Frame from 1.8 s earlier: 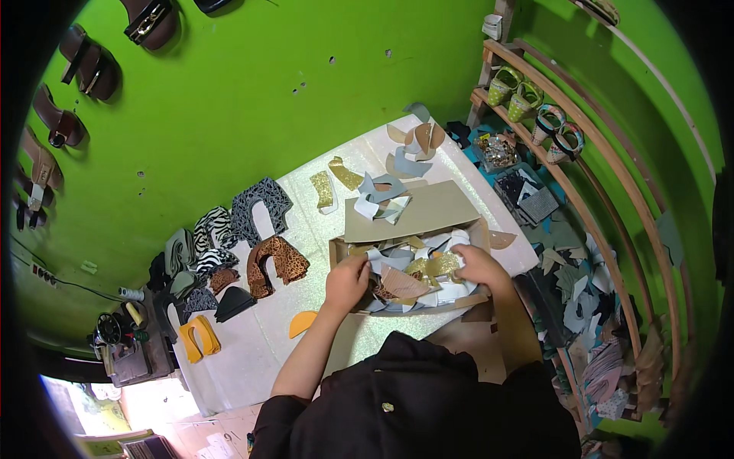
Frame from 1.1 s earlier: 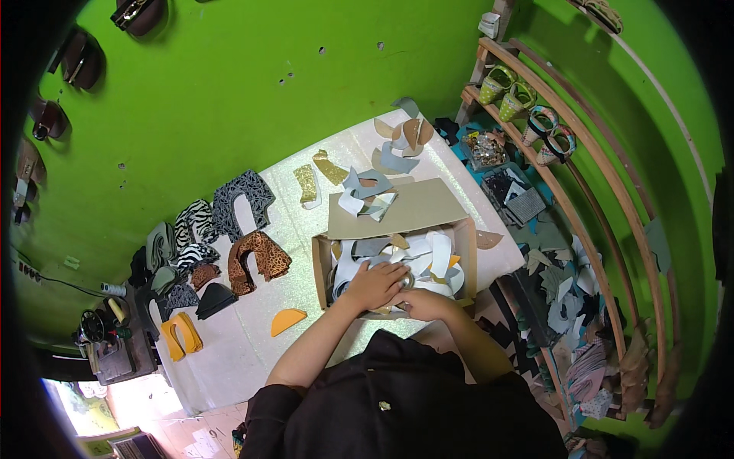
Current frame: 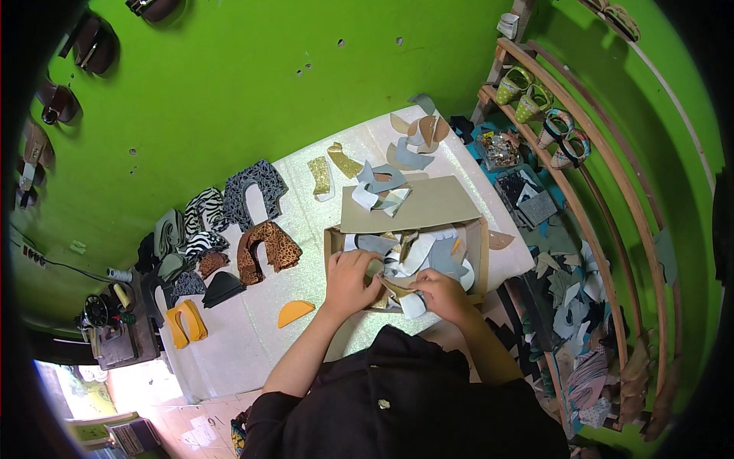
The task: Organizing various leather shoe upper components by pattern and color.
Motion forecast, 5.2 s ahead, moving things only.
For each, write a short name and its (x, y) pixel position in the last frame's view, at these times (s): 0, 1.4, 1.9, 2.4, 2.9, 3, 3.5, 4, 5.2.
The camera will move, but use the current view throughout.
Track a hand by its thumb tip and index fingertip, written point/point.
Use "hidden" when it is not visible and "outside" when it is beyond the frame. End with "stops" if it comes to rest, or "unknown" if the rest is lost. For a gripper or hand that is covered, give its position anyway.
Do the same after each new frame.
yellow half-moon leather stack: hidden (368, 271) (371, 271) (366, 268) (339, 314) (332, 336) (285, 319) (287, 317) (283, 331)
yellow half-moon leather piece: (455, 246) hidden (453, 247) (428, 268) (341, 309) hidden hidden hidden hidden
left hand: (377, 277)/(377, 259) (380, 272)/(372, 265) (374, 270)/(371, 261) (370, 266)/(368, 259) (358, 313)/(357, 297) (353, 332)/(346, 311) (302, 327)/(282, 304) (299, 321)/(289, 306) (293, 330)/(286, 324)
right hand: (423, 291)/(412, 287) (454, 244)/(457, 233) (458, 252)/(455, 241) (445, 245)/(445, 236) (364, 301)/(365, 282) (354, 312)/(344, 292) (304, 307)/(293, 297) (309, 315)/(302, 306) (308, 318)/(309, 312)

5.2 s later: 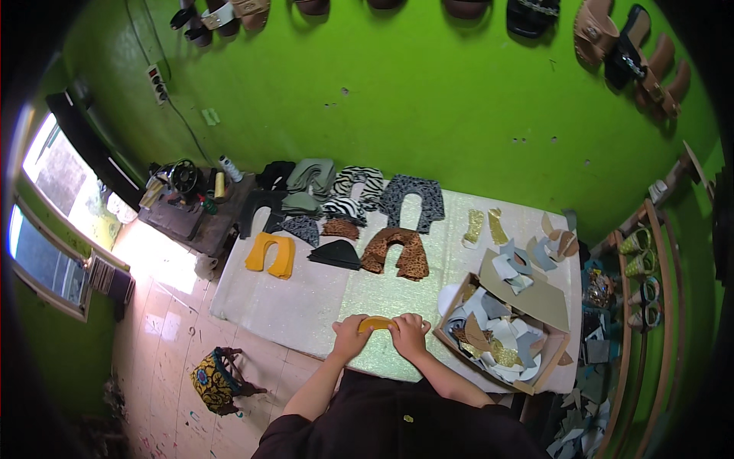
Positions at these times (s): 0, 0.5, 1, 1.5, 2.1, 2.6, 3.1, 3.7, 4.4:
yellow half-moon leather stack: (375, 324) (320, 308) (315, 278) (315, 271) (321, 268) (329, 270) (322, 267) stops
left hand: (371, 327)/(367, 318) (315, 312)/(306, 299) (308, 283)/(300, 273) (310, 278)/(301, 266) (322, 279)/(323, 270) (328, 280)/(332, 272) (322, 284)/(323, 270) (407, 324)/(418, 313) (449, 340)/(451, 330)
right hand: (390, 326)/(393, 322) (337, 316)/(343, 315) (330, 287)/(339, 289) (326, 285)/(337, 283) (345, 289)/(352, 278) (352, 264)/(349, 251) (358, 296)/(366, 277) (450, 334)/(459, 325) (493, 335)/(494, 331)

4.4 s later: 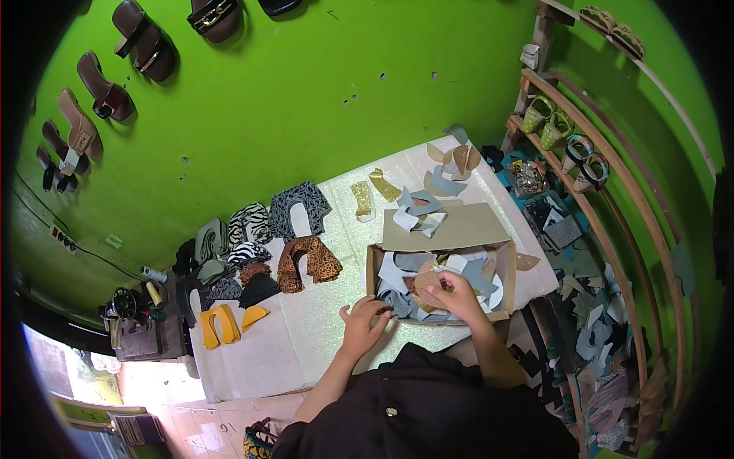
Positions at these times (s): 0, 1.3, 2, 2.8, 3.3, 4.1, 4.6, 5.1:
brown leopard-print leather piece: hidden (377, 289) (249, 273) stops
tan half-moon leather piece: (428, 288) (450, 280) (438, 278) (444, 278) (444, 279) (445, 280) (443, 276) (444, 273)
left hand: (390, 316)/(388, 306) (366, 287)/(367, 279) (248, 277)/(246, 274) (260, 274)/(251, 269) (263, 274)/(256, 274) (254, 277)/(251, 277) (242, 282)/(236, 278) (385, 305)/(374, 283)
right hand: (428, 288)/(429, 283) (460, 278)/(467, 257) (448, 281)/(447, 264) (455, 278)/(457, 264) (455, 280)/(457, 266) (458, 279)/(460, 266) (454, 274)/(454, 266) (450, 276)/(458, 259)

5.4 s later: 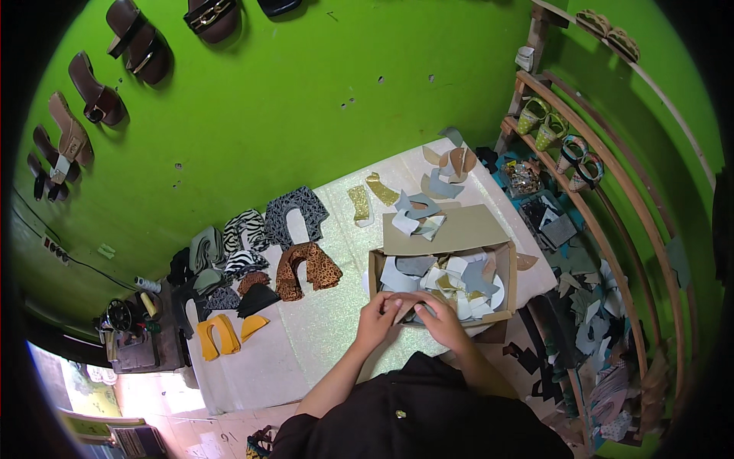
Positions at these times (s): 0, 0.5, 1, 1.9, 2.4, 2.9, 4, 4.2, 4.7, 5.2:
tan half-moon leather piece: (404, 302) (395, 296) (396, 302) (361, 296) (380, 294) hidden hidden hidden hidden hidden
bunch of gray and white leather pieces: hidden hidden hidden (409, 296) (468, 277) (447, 281) (435, 301) (413, 288) (427, 287) (415, 284)
gold glitter leather strip: hidden hidden hidden hidden hidden hidden hidden (477, 257) (490, 271) (490, 271)
left hand: (400, 302)/(398, 298) (385, 302)/(382, 299) (381, 306)/(379, 304) (350, 303)/(350, 303) (366, 298)/(367, 300) (420, 301)/(407, 273) (432, 306)/(427, 286) (416, 294)/(410, 275) (431, 299)/(428, 272) (397, 296)/(394, 285)
right hand: (419, 307)/(413, 292) (416, 288)/(421, 265) (443, 304)/(438, 302) (435, 296)/(424, 292) (485, 279)/(476, 269) (463, 286)/(461, 256) (452, 289)/(450, 281) (476, 263)/(471, 266) (421, 304)/(430, 267) (443, 292)/(443, 266)

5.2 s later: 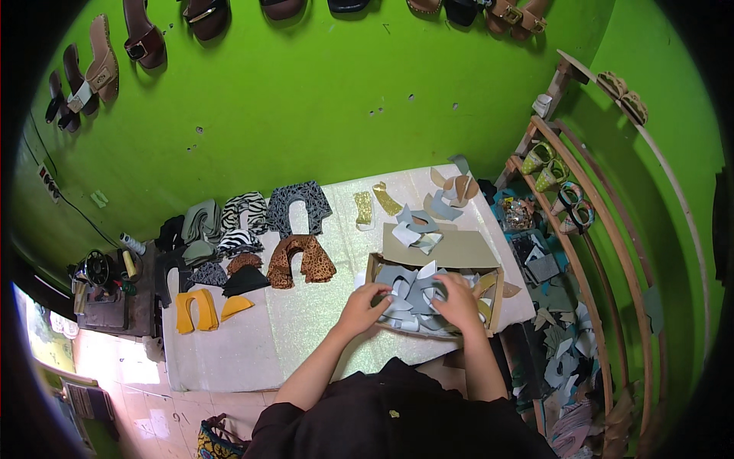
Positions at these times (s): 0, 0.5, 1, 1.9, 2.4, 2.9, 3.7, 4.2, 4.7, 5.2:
bunch of gray and white leather pieces: (408, 291) (413, 302) (419, 302) hidden hidden hidden hidden hidden hidden hidden
gray U-shaped leather upper: hidden hidden (420, 277) (292, 358) (301, 342) (311, 326) (323, 328) (276, 337) hidden hidden
gray U-shaped leather upper: hidden hidden hidden hidden hidden (390, 281) (392, 283) (315, 315) (298, 323) (311, 326)
left hand: (391, 300)/(389, 289) (392, 299)/(392, 287) (432, 290)/(434, 269) (298, 347)/(300, 339) (293, 341)/(297, 333) (303, 332)/(295, 315) (313, 320)/(316, 314) (334, 316)/(325, 294) (281, 316)/(281, 313) (297, 326)/(292, 327)
right hand: (433, 304)/(437, 280) (441, 290)/(440, 278) (436, 286)/(437, 280) (322, 352)/(302, 325) (320, 344)/(319, 339) (330, 332)/(326, 310) (409, 278)/(415, 277) (340, 297)/(342, 291) (324, 319)/(327, 322) (333, 322)/(342, 318)

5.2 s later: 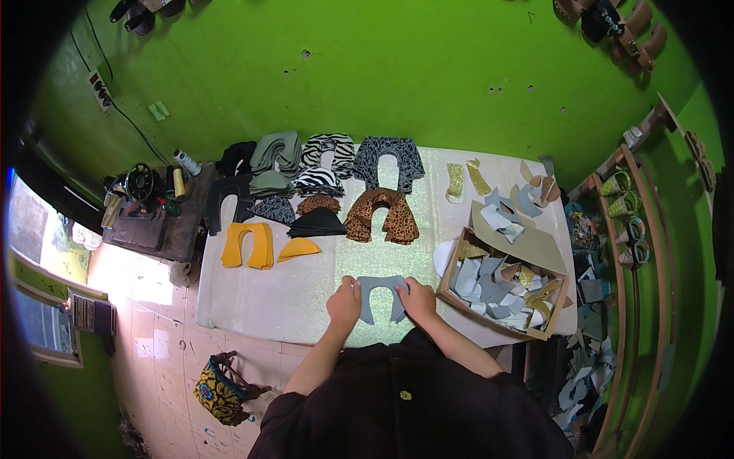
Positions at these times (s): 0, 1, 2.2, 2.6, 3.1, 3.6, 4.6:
gray U-shaped leather upper: (381, 287) (403, 292) (375, 285) (375, 285) (375, 285) (375, 285) hidden
gray U-shaped leather upper: (501, 204) (506, 203) (402, 277) (415, 262) (384, 277) (386, 303) (379, 287)
left hand: (358, 283)/(351, 283) (385, 294)/(386, 281) (405, 291)/(397, 265) (371, 275)/(372, 265) (382, 292)/(382, 286) (383, 311)/(378, 311) (362, 288)/(350, 277)
right hand: (396, 287)/(405, 285) (499, 211)/(506, 206) (415, 290)/(400, 283) (420, 284)/(415, 265) (411, 284)/(427, 242) (402, 292)/(402, 287) (398, 285)/(405, 273)

